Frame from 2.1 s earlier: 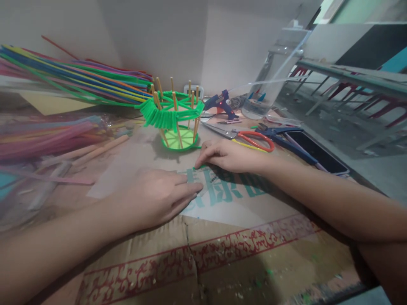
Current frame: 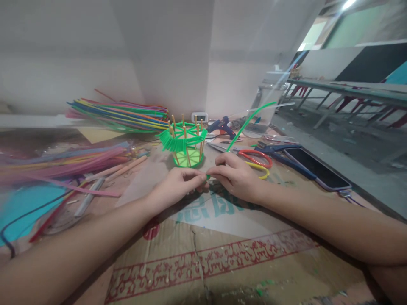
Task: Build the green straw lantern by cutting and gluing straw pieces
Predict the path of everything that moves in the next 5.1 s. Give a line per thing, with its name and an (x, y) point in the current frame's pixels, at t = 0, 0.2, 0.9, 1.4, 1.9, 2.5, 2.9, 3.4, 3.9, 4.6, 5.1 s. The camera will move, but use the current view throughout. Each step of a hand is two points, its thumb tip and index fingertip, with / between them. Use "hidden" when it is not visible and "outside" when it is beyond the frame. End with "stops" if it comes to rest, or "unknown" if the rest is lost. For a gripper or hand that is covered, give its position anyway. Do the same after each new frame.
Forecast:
long green straw: (240, 130) (244, 137) (252, 138) (245, 141) (238, 153) (240, 147) (241, 144) (259, 157) (262, 154) (262, 156) (259, 156)
right hand: (214, 173)/(208, 175) (215, 174)/(210, 173) (205, 175)/(207, 177) (226, 146)/(225, 159) (271, 113)/(261, 123) (206, 140)/(205, 138) (216, 160)/(219, 161) (222, 147)/(224, 147) (204, 156)/(204, 151) (231, 133)/(228, 133) (218, 154)/(213, 148)

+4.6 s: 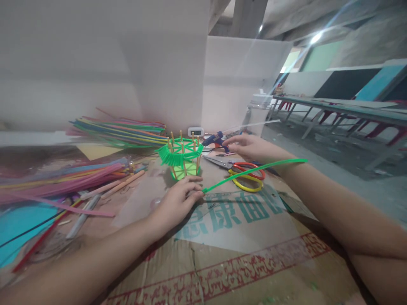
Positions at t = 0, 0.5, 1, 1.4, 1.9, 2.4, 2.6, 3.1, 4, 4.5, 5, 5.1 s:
long green straw: (254, 169) (251, 169) (236, 151) (236, 155) (232, 159) (234, 142) (224, 131) (243, 145) (217, 158) (222, 167) stops
short green straw piece: (205, 191) (205, 191) (201, 185) (201, 184) (199, 182) (193, 177) (193, 176) (199, 180) hidden hidden hidden hidden
left hand: (202, 191)/(203, 199) (202, 191)/(204, 199) (199, 186)/(199, 193) (199, 187)/(199, 192) (198, 184)/(196, 192) (191, 179)/(194, 182) (192, 178)/(195, 184) (196, 183)/(197, 188) (197, 187)/(193, 196) (201, 185)/(205, 167) (198, 186)/(201, 186) (194, 181)/(198, 179)
right hand: (225, 148)/(223, 148) (214, 167)/(210, 161) (230, 178)/(218, 172) (222, 171)/(226, 174) (251, 134)/(252, 143) (279, 133)/(279, 139) (262, 134)/(248, 150) (210, 176)/(206, 171) (248, 149)/(249, 158) (219, 156)/(201, 165) (220, 162)/(190, 172) (220, 164)/(189, 174)

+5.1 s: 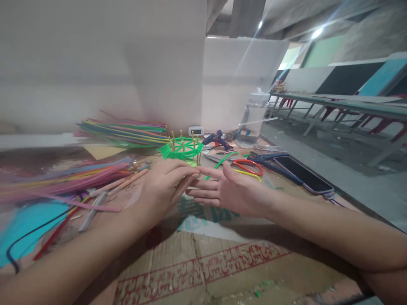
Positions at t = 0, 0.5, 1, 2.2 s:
left hand: (194, 176)/(198, 175) (193, 185)/(200, 179) (187, 162)/(187, 177) (210, 182)/(217, 185)
right hand: (218, 159)/(190, 170) (218, 165)/(189, 182) (236, 134)/(237, 133) (205, 189)/(206, 192)

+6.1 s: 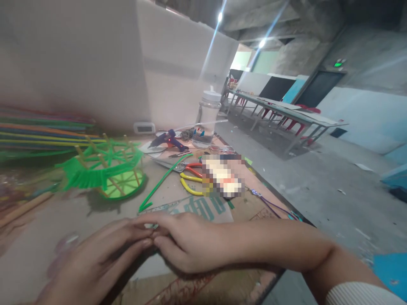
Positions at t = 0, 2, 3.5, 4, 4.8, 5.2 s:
long green straw: (165, 176) (174, 178) (187, 168) (182, 172) (169, 164) (167, 167)
short green straw piece: (146, 208) hidden (141, 202) (140, 201) (141, 205) (140, 205)
left hand: (150, 246)/(152, 237) (130, 204)/(135, 207) (141, 207)/(143, 209) (139, 205)/(142, 209) (143, 209)/(147, 208) (143, 209)/(145, 210)
right hand: (151, 250)/(128, 224) (248, 183)/(251, 165) (134, 203)/(147, 200) (134, 205)/(145, 207) (136, 201)/(148, 202) (136, 202)/(147, 203)

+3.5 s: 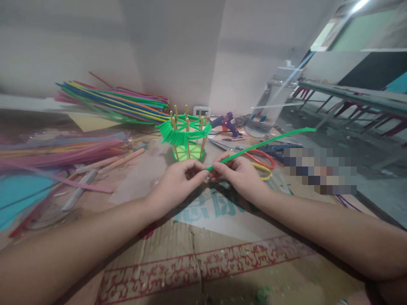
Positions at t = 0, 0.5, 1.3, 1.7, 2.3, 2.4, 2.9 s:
long green straw: (261, 144) (252, 148) (239, 138) (236, 141) (251, 132) (242, 139) (250, 135)
left hand: (210, 172)/(209, 176) (208, 170)/(208, 176) (211, 175)/(212, 176) (211, 175)/(210, 177) (212, 175)/(210, 178) (211, 174)/(209, 178) (210, 176)/(204, 183)

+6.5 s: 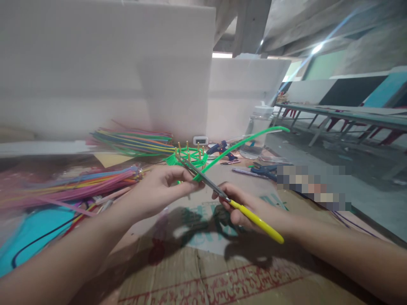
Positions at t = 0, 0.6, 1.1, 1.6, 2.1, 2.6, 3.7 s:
long green straw: (240, 143) (238, 144) (254, 146) (245, 149) (223, 142) (235, 171) (235, 171)
short green straw piece: (198, 178) (198, 180) (200, 181) (201, 183) (199, 183) (208, 198) hidden
left hand: (200, 185)/(196, 191) (198, 186)/(194, 191) (200, 187)/(195, 195) (202, 188)/(195, 196) (198, 189)/(194, 195) (210, 203)/(202, 214) (205, 195)/(203, 201)
right hand: (232, 223)/(216, 203) (229, 224)/(217, 204) (228, 228)/(217, 206) (222, 228)/(216, 204) (217, 233)/(215, 205) (228, 209)/(214, 193) (201, 193)/(204, 194)

